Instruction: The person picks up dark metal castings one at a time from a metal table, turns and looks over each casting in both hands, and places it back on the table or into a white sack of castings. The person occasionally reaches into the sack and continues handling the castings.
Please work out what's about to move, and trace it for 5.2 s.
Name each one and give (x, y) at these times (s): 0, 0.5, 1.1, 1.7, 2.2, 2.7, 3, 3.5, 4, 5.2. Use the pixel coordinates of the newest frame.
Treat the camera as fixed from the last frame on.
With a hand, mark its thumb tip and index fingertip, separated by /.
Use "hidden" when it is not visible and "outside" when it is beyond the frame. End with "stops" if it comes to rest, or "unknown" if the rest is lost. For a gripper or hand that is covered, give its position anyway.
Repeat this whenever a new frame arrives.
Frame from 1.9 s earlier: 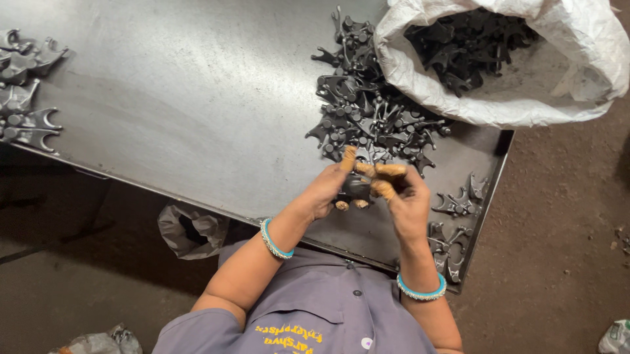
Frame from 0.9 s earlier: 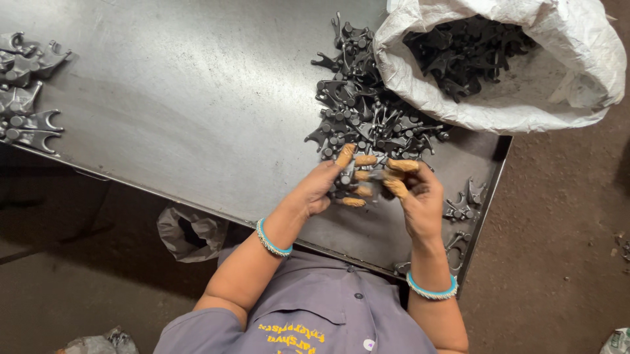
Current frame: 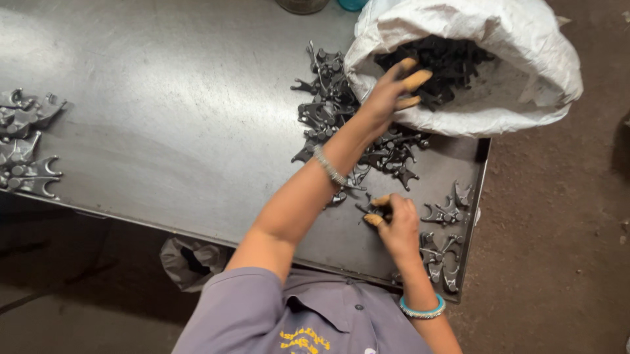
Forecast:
dark forked metal casting: (376, 209) (375, 184) (317, 188) hidden hidden hidden hidden hidden hidden hidden
dark forked metal casting: hidden hidden hidden (382, 187) (389, 187) (339, 206) (333, 195) (337, 215) (320, 194) hidden
dark forked metal casting: hidden hidden hidden (409, 179) (409, 179) (406, 179) (403, 188) (340, 209) (320, 191) hidden
dark forked metal casting: hidden hidden hidden hidden hidden hidden hidden (378, 165) (382, 200) (343, 225)
left hand: (418, 74)/(421, 52) (352, 183)/(353, 172) (346, 200)/(332, 180) (347, 197)/(330, 178) (341, 180)/(344, 182) (334, 175)/(357, 192) (334, 167)/(351, 174) (337, 171)/(359, 186) (314, 159)/(334, 158) (348, 198)/(358, 201)
right hand: (369, 218)/(380, 205) (400, 181)/(382, 182) (387, 172)/(407, 156) (376, 214)/(394, 200) (407, 195)/(401, 194) (401, 191)/(412, 169) (391, 191)/(404, 174) (394, 180)/(393, 165) (391, 209)/(397, 187) (377, 203)/(380, 191)

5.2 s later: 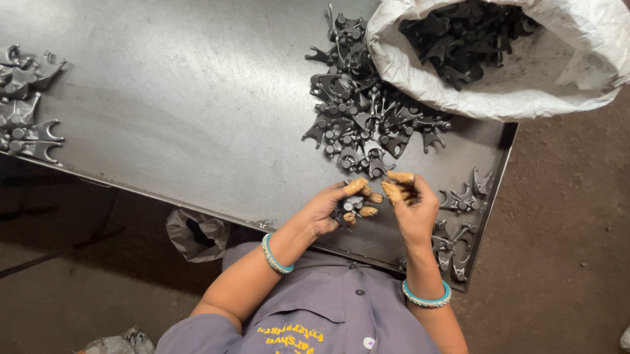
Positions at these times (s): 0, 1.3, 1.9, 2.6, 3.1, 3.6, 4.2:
dark forked metal casting: hidden (384, 186) (356, 196) hidden hidden hidden hidden
dark forked metal casting: hidden hidden (379, 168) (390, 186) (382, 194) (327, 175) (339, 185)
dark forked metal casting: hidden hidden hidden hidden hidden (382, 175) (406, 188)
left hand: (358, 179)/(368, 182) (361, 184)/(368, 170) (348, 167)/(360, 180) (356, 178)/(342, 166) (356, 165)/(367, 175) (328, 145)/(342, 154) (345, 156)/(360, 166)
right hand: (388, 186)/(393, 174) (400, 195)/(409, 172) (366, 211)/(374, 191) (399, 186)/(401, 178) (403, 192)/(396, 183) (385, 188)/(382, 167) (420, 190)/(418, 167)

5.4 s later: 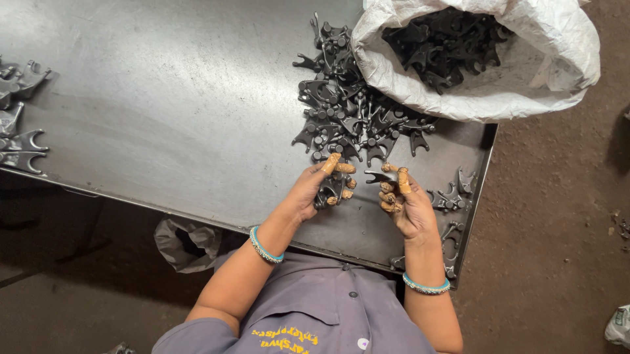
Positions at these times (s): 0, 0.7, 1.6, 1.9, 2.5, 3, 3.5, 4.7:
dark forked metal casting: (332, 189) (379, 122) hidden hidden hidden hidden hidden hidden
dark forked metal casting: (334, 186) (381, 119) hidden hidden hidden hidden hidden hidden
dark forked metal casting: (384, 179) (384, 115) hidden hidden hidden hidden hidden hidden
dark forked metal casting: hidden hidden hidden hidden hidden (340, 154) (384, 173) (380, 173)
left hand: (335, 161)/(351, 165) (371, 74)/(396, 90) (343, 168)/(351, 151) (353, 173)/(354, 167) (348, 161)/(352, 168) (321, 164)/(292, 123) (329, 168)/(300, 144) (364, 170)/(368, 176)
right hand: (404, 169)/(387, 166) (367, 159)/(367, 146) (384, 185)/(392, 162) (387, 178)/(391, 155) (373, 175)/(374, 166) (340, 169)/(345, 142) (384, 190)/(397, 168) (384, 173)/(384, 161)

